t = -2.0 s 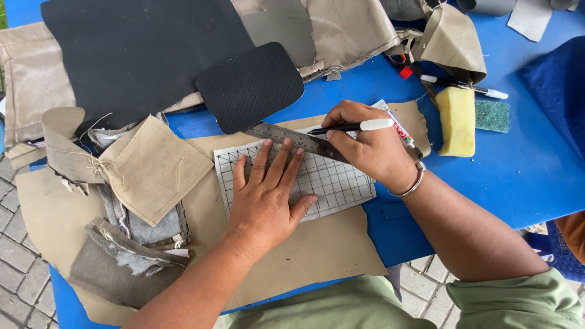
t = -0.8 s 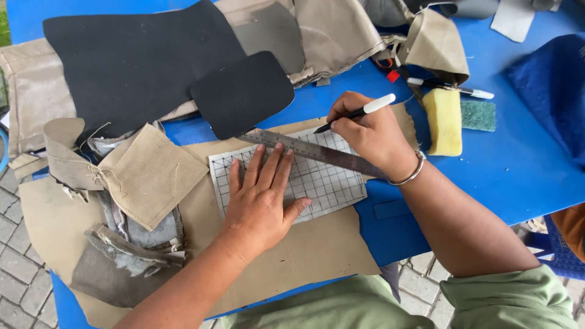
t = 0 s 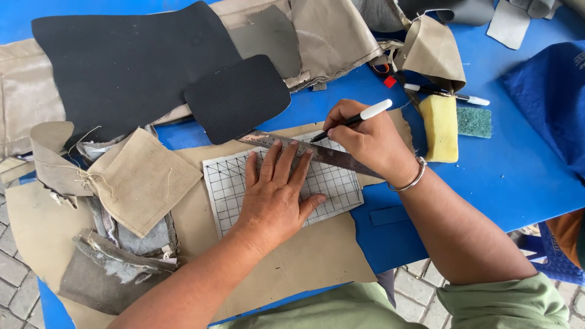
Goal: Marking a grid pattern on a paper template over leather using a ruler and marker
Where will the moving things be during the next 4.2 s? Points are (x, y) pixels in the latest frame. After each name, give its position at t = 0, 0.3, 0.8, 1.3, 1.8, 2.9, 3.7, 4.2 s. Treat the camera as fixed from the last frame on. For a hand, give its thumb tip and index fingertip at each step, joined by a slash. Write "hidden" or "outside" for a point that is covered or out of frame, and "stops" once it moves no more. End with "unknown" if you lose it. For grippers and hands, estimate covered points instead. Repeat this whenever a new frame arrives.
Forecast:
steel ruler: (313, 153) (311, 152) (310, 153) (311, 151) (322, 148) (322, 148) (325, 144) (325, 144)
right hand: (332, 128)/(322, 127) (330, 131)/(320, 128) (325, 133)/(318, 129) (338, 131)/(328, 129) (338, 124)/(329, 121) (345, 129)/(335, 128) stops

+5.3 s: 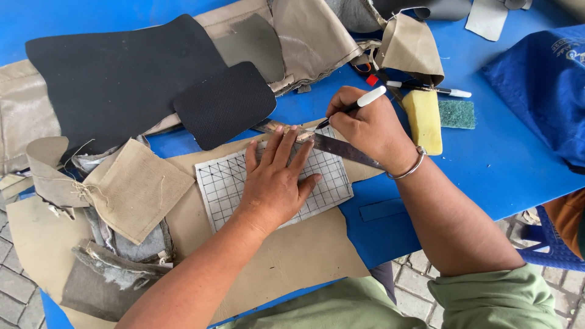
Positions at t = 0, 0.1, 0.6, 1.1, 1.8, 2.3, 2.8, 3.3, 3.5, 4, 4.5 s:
black marker with white cap: (351, 108) (350, 108) (347, 111) (368, 95) (359, 194) (349, 256) (316, 292) (312, 242) (300, 204) (290, 181) (295, 183)
steel ruler: (321, 143) (321, 143) (320, 142) (317, 159) (303, 168) (289, 207) (249, 234) (226, 242) (220, 240) (224, 231) (223, 227)
white grid paper template: (274, 182) (274, 182) (274, 182) (274, 182) (272, 193) (295, 192) (295, 193) (307, 180) stops
left hand: (321, 176)/(310, 143) (320, 177)/(309, 142) (320, 177)/(310, 143) (319, 180)/(305, 148) (275, 265)/(246, 225) (288, 279)/(260, 233) (267, 281)/(233, 216) (219, 251)/(229, 223) (218, 244)/(224, 220) (224, 222)/(229, 212) (232, 229)/(232, 198)
right hand: (335, 115)/(327, 115) (334, 117)/(327, 116) (334, 120)/(325, 119) (344, 87)/(333, 80) (353, 200)/(343, 177) (333, 262)/(323, 237) (291, 314)/(286, 273) (293, 253)/(285, 203) (280, 197)/(266, 184) (265, 185)/(258, 171) (264, 188)/(263, 178)

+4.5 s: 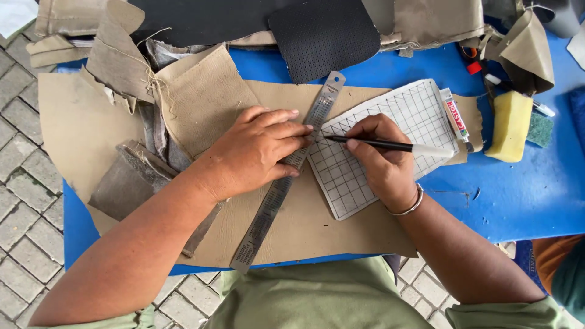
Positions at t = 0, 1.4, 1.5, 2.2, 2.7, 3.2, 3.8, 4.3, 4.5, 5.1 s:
black marker with white cap: (388, 145) (394, 144) (398, 140) (393, 135) (386, 143) (379, 148) (371, 153) (367, 154) (365, 158) (352, 183)
steel ruler: (288, 171) (274, 174) (276, 172) (294, 177) (289, 180) stops
left hand: (299, 175)/(305, 143) (295, 151)/(294, 147) (301, 157)/(310, 138) (307, 157)/(312, 132) (295, 163)/(310, 133) (295, 165)/(312, 135) (294, 165)/(312, 137) stops
right hand: (351, 142)/(352, 131) (351, 137)/(352, 124) (353, 137)/(352, 125) (350, 132)/(348, 129) (342, 139)/(343, 131) (335, 145)/(334, 139) (332, 148)/(331, 142) (329, 148)/(329, 142) (328, 150)/(328, 145) (317, 168)/(317, 160)

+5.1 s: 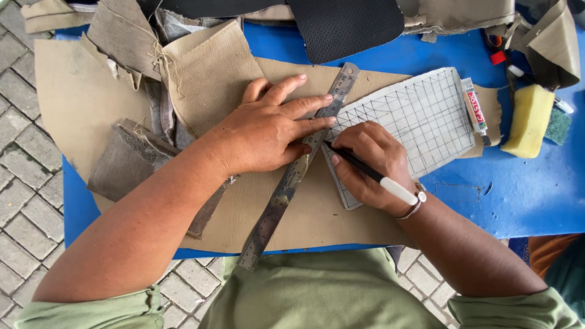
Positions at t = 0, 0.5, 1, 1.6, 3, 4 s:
black marker with white cap: (371, 172) (411, 140) (397, 151) (388, 153) (409, 139) (391, 158)
steel ruler: (299, 166) (305, 173) (305, 175) (305, 174) (312, 174) (313, 174)
left hand: (304, 149)/(332, 122) (313, 157)/(337, 132) (309, 160)/(332, 132) (310, 161)/(336, 132) (320, 161)/(340, 132) (321, 161)/(340, 131)
right hand: (335, 154)/(335, 146) (366, 137)/(362, 129) (354, 145)/(353, 139) (350, 143)/(348, 139) (365, 137)/(362, 131) (353, 148)/(354, 143)

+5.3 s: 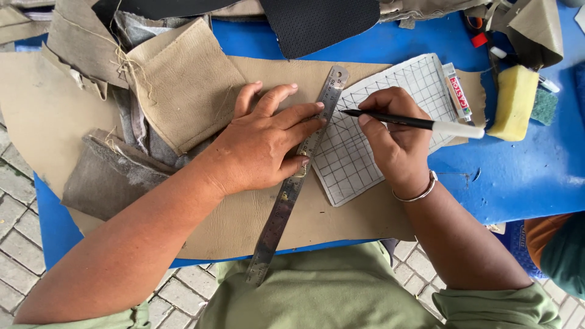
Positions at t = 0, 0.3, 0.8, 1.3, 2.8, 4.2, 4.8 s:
black marker with white cap: (411, 122) (397, 124) (391, 126) (390, 128) (428, 103) (407, 126) (406, 134)
steel ruler: (297, 175) (300, 175) (303, 175) (305, 175) (316, 172) (328, 164) (329, 164)
left hand: (306, 160)/(321, 120) (308, 160)/(325, 121) (310, 161)/(327, 121) (312, 160)/(327, 121) (324, 154)/(335, 115) (331, 151)/(341, 111) (332, 151)/(342, 112)
right hand: (363, 116)/(363, 107) (354, 126)/(352, 120) (351, 127)/(350, 122) (350, 127)/(348, 122) (384, 100)/(380, 91) (369, 121)/(366, 115) (368, 127)/(368, 123)

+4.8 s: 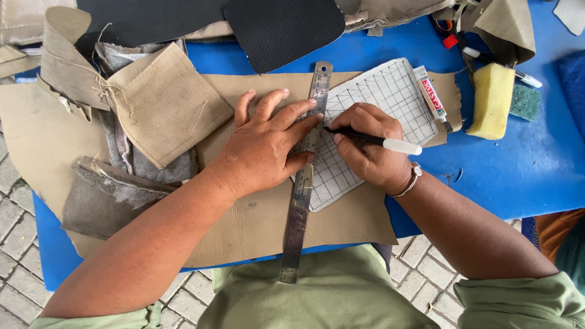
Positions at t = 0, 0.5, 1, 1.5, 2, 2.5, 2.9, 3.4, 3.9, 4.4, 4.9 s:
black marker with white cap: (372, 139) (403, 114) (386, 123) (381, 130) (402, 120) (403, 109) (399, 110) (398, 111) (396, 113) (389, 124) (431, 96)
steel ruler: (305, 171) (309, 170) (313, 171) (313, 170) (313, 171) (318, 169) (312, 168) stops
left hand: (308, 159)/(315, 120) (312, 157)/(317, 119) (315, 157)/(320, 119) (315, 158)/(322, 119) (316, 157)/(322, 119) (323, 154)/(330, 117) (318, 152)/(329, 118) stops
right hand: (335, 134)/(335, 130) (360, 115)/(354, 112) (347, 121)/(344, 116) (343, 125)/(342, 119) (358, 118)/(353, 114) (363, 110)/(359, 106) (360, 110)/(357, 106) (359, 109)/(357, 106) (358, 110)/(355, 105) (355, 119)/(352, 115) (387, 96)/(382, 92)

